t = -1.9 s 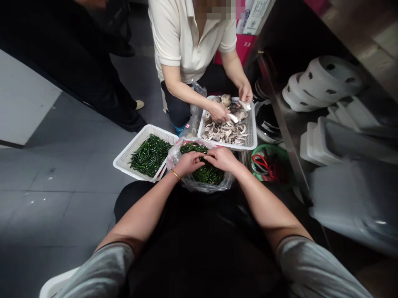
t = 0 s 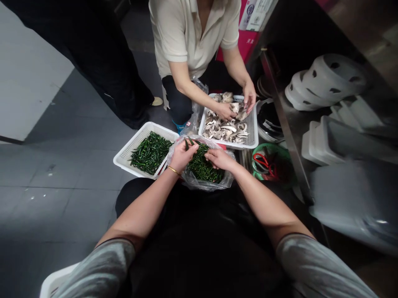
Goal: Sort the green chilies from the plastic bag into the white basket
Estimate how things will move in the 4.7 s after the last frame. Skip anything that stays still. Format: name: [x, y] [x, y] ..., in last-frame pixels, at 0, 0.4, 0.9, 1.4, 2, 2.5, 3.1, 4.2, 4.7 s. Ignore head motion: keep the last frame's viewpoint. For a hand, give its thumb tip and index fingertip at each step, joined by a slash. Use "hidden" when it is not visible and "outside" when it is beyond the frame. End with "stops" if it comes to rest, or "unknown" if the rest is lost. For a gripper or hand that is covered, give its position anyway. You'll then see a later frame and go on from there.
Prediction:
handful of green chilies: [188, 145] [182, 150] [195, 153] [178, 148] [193, 151] [175, 149] [188, 149] [172, 147] [187, 146]
left hand: [198, 145]/[194, 148] [189, 148]/[191, 147] [205, 158]/[203, 158] [189, 145]/[186, 148] [204, 158]/[199, 159] [185, 144]/[184, 147] [198, 154]/[192, 153] [186, 140]/[179, 143] [197, 153]/[193, 150]
right hand: [204, 156]/[206, 163] [198, 159]/[199, 161] [202, 150]/[205, 154] [196, 162]/[195, 162] [202, 151]/[204, 153] [192, 165]/[193, 166] [196, 156]/[198, 158] [193, 158]/[191, 152] [191, 146]/[196, 148]

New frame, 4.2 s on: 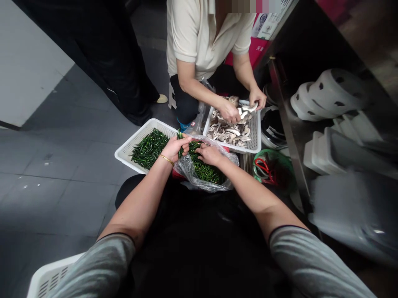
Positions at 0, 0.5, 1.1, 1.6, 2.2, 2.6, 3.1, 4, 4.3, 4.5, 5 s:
handful of green chilies: [182, 144] [195, 145] [194, 145] [183, 138] [191, 141] [190, 142] [194, 144] [181, 148] [194, 147] [192, 146] [196, 147]
left hand: [196, 139]/[188, 141] [204, 153]/[201, 150] [197, 150]/[197, 145] [195, 139]/[190, 140] [201, 146]/[200, 145] [199, 146]/[199, 145] [205, 151]/[204, 146] [187, 155]/[186, 154] [205, 150]/[203, 146] [201, 150]/[198, 148] [204, 151]/[201, 152]
right hand: [199, 157]/[196, 151] [199, 145]/[203, 147] [200, 147]/[200, 148] [204, 158]/[204, 154] [207, 154]/[205, 155] [202, 159]/[203, 160] [205, 143]/[206, 147] [213, 160]/[220, 162] [203, 157]/[207, 161] [201, 163]/[203, 159] [201, 154]/[202, 158]

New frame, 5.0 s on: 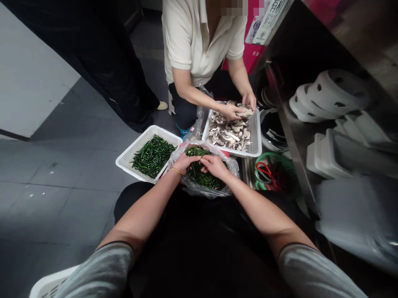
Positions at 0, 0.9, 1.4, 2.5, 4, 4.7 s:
handful of green chilies: hidden hidden hidden hidden [202, 157] [191, 151]
left hand: [201, 156]/[198, 157] [204, 160]/[204, 158] [205, 163]/[203, 158] [193, 154]/[193, 150] [207, 161]/[209, 157] [195, 152]/[196, 154]
right hand: [198, 160]/[200, 164] [204, 154]/[201, 154] [207, 157]/[206, 159] [219, 166]/[219, 163] [210, 157]/[209, 157] [212, 167]/[212, 165]

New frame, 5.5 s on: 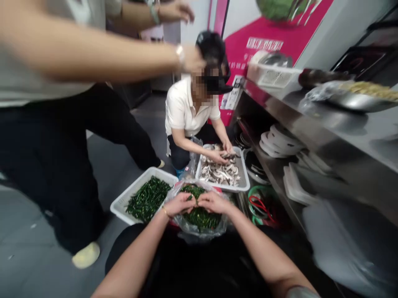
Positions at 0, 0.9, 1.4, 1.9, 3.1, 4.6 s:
handful of green chilies: [192, 199] [189, 188] [197, 194] [185, 193] stops
left hand: [198, 200]/[194, 203] [198, 190]/[193, 193] [205, 201]/[200, 203] [191, 188]/[191, 189] stops
right hand: [196, 201]/[198, 206] [206, 199]/[214, 201] [204, 190]/[205, 194] [207, 202]/[205, 200] [206, 206]/[204, 205] [207, 205]/[207, 206]

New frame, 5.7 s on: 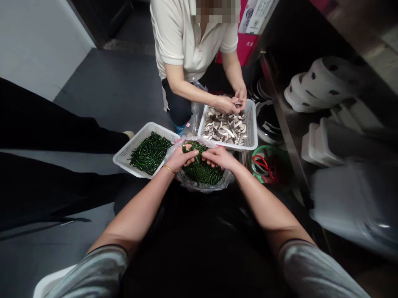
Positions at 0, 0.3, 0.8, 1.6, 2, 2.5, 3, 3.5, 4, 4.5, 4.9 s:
handful of green chilies: [188, 150] [185, 149] [180, 153] [185, 151] [177, 152] [192, 154] [191, 159] [185, 156] [182, 150] [195, 164] [166, 151]
left hand: [200, 152]/[194, 155] [197, 149]/[189, 153] [189, 146]/[186, 148] [196, 145]/[191, 150] [183, 141]/[184, 146] [203, 163]/[195, 161] [203, 169]/[197, 170] [196, 155]/[191, 159] [193, 152]/[192, 151] [202, 173]/[199, 173] [173, 142]/[171, 144]
right hand: [201, 154]/[202, 162] [195, 165]/[199, 167] [208, 159]/[206, 157] [193, 160]/[197, 166] [194, 169]/[201, 167] [197, 155]/[201, 157] [203, 149]/[205, 160] [209, 140]/[207, 153] [207, 158]/[212, 163] [197, 160]/[207, 171] [191, 148]/[196, 152]

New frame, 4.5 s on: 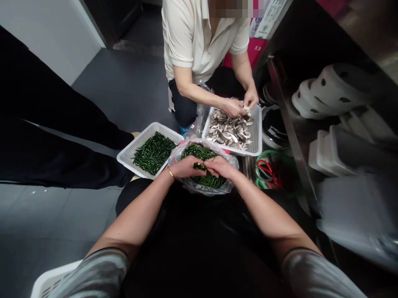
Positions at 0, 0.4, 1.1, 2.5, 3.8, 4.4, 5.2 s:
clear plastic bag of green chilies: [203, 168] [203, 168] [203, 168] [203, 168] [203, 168] [204, 166] [201, 159]
handful of green chilies: [199, 166] [171, 152] [176, 149] [196, 151] hidden hidden hidden
left hand: [206, 175]/[203, 175] [178, 143]/[176, 145] [183, 139]/[181, 143] [203, 157]/[203, 155] [149, 130]/[148, 131] [181, 158]/[178, 156] [168, 147]/[168, 146]
right hand: [202, 162]/[211, 173] [195, 149]/[200, 153] [198, 153]/[197, 151] [201, 157]/[205, 159] [219, 161]/[222, 164] [228, 161]/[228, 167] [245, 157]/[243, 156]

